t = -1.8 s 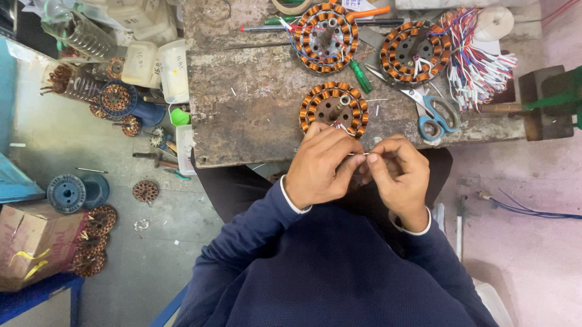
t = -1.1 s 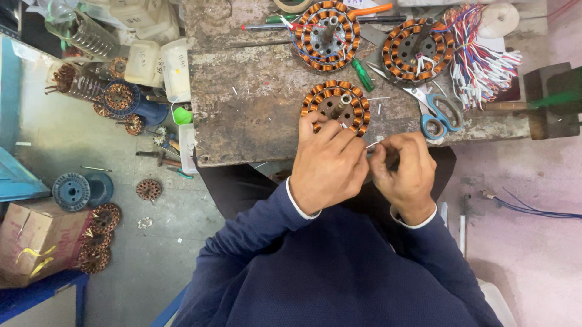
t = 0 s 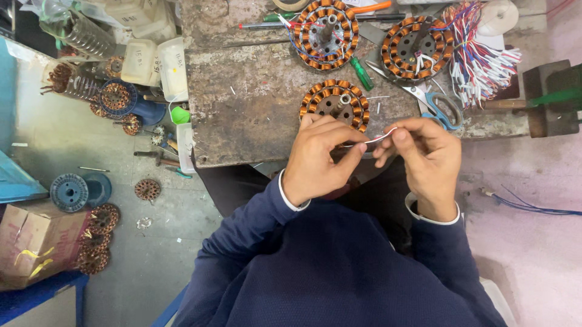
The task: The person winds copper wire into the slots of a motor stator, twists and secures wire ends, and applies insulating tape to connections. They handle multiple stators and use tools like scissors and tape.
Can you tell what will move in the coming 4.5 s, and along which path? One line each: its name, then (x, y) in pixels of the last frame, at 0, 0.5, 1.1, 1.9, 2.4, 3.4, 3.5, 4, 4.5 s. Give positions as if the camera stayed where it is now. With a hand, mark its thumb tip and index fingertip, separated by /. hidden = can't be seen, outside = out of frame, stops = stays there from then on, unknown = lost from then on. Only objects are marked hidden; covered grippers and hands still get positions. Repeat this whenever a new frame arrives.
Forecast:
red and white lead wires: (375, 139) (382, 136) (380, 132) (375, 132) (371, 138) (363, 142) (363, 143) (373, 138) (351, 145)
left hand: (364, 149)/(364, 144) (363, 149)/(366, 138) (360, 148)/(370, 128) (353, 144)/(361, 127) (371, 148)/(363, 130) (365, 126)/(369, 119) (363, 125)/(370, 117) (342, 74)/(332, 83) (347, 10)/(349, 39)
right hand: (399, 133)/(391, 129) (378, 143)/(382, 136) (384, 135)/(384, 130) (382, 139)/(380, 132) (371, 145)/(372, 139) (368, 143)/(374, 135) (367, 142)/(373, 134) (382, 127)/(392, 116) (364, 136)/(361, 125)

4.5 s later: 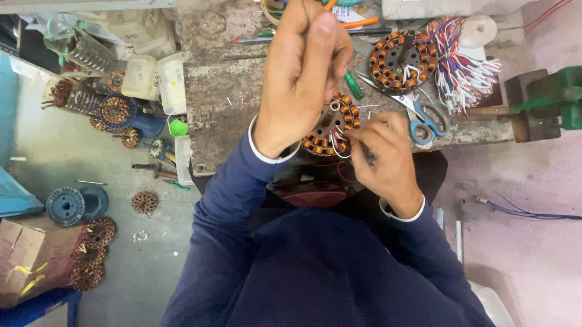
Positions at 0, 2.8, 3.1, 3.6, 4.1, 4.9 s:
copper-wound stator with shaft: (327, 123) (308, 109) (310, 109) (310, 110) (319, 117) (332, 123)
red and white lead wires: (342, 150) (328, 130) (327, 131) (327, 128) (337, 129) (337, 129)
left hand: (325, 24)/(330, 50) outside outside outside unknown
right hand: (354, 141)/(350, 131) (340, 127)/(330, 117) (341, 134)/(330, 119) (339, 136)/(328, 119) (345, 140)/(353, 124) (351, 144)/(356, 99)

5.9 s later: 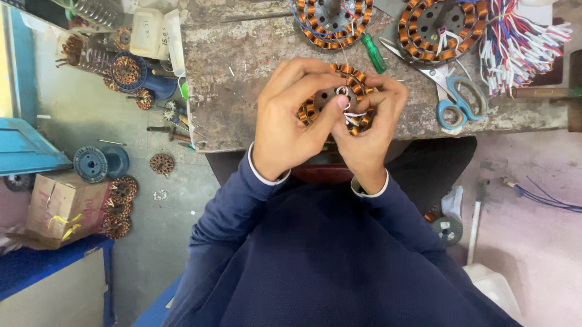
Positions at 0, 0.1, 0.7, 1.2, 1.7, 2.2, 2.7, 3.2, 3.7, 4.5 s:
red and white lead wires: (344, 96) (347, 102) (341, 92) (342, 92) (343, 87) (346, 78) (345, 72) (346, 69) stops
left hand: (341, 100)/(339, 81) (343, 97)/(341, 81) (341, 61)/(332, 62) (341, 51)/(332, 53) (355, 92)/(334, 82) (347, 82)/(342, 76) (347, 77)/(341, 72) (348, 71)/(341, 65) stops
right hand: (334, 104)/(358, 108) (335, 103)/(360, 104) (331, 109)/(349, 103) (328, 108)/(344, 104) (337, 108)/(358, 99) (333, 114)/(344, 111) (333, 113)/(340, 109) (335, 120)/(338, 110) (327, 135)/(338, 110) (339, 107)/(348, 103)

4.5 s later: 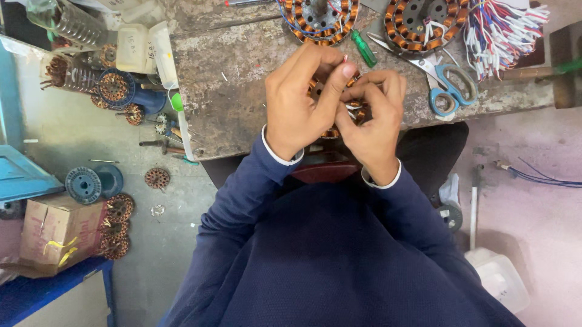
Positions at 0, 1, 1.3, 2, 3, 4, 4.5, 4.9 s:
red and white lead wires: (346, 60) (341, 65) (342, 61) (341, 67) (341, 69) (341, 65) (340, 60) (357, 66)
left hand: (349, 64)/(338, 60) (347, 72)/(338, 68) (344, 66)/(336, 64) (345, 76)/(335, 69) (344, 76)/(337, 70) (344, 71)/(337, 71) (343, 66)/(337, 62) (353, 79)/(351, 67)
right hand: (337, 102)/(347, 97) (337, 102)/(349, 95) (336, 116)/(337, 106) (338, 105)/(346, 98) (338, 123)/(336, 99) (343, 128)/(337, 106) (341, 127)/(336, 99) (364, 76)/(364, 54)

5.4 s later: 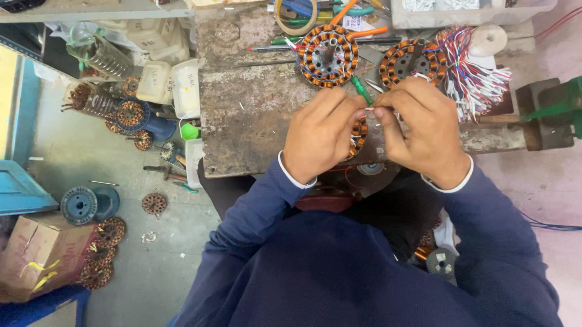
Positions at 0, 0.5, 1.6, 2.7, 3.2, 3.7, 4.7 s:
red and white lead wires: (367, 108) (354, 99) (358, 104) (324, 107) (342, 107) (341, 106) (338, 98)
left hand: (359, 115)/(360, 106) (351, 105)/(350, 101) (356, 107)/(359, 100) (321, 111)/(318, 102) (337, 111)/(331, 103) (338, 121)/(334, 101) (293, 166)/(291, 164)
right hand: (382, 110)/(383, 105) (501, 61)/(498, 74) (423, 80)/(420, 86) (390, 24)/(397, 15) (347, 109)/(349, 91) (353, 113)/(365, 107) (333, 222)/(322, 209)

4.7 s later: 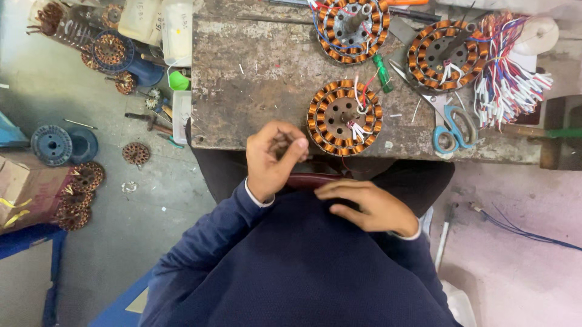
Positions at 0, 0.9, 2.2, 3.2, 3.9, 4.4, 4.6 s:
translucent plastic tub of white pieces: hidden hidden (273, 92) outside stops
small white insulation piece: hidden hidden (312, 141) (371, 170) (367, 163) (361, 155) hidden
left hand: (305, 140)/(302, 138) (316, 138)/(313, 130) (281, 127)/(249, 84) (354, 183)/(366, 172) (352, 172)/(363, 165) (344, 162)/(357, 156) (342, 163)/(356, 156)
right hand: (336, 205)/(326, 189) (314, 90)/(316, 82) (317, 135)/(321, 131) (375, 180)/(374, 171) (368, 169)/(373, 155) (359, 155)/(366, 150) (356, 156)/(364, 153)

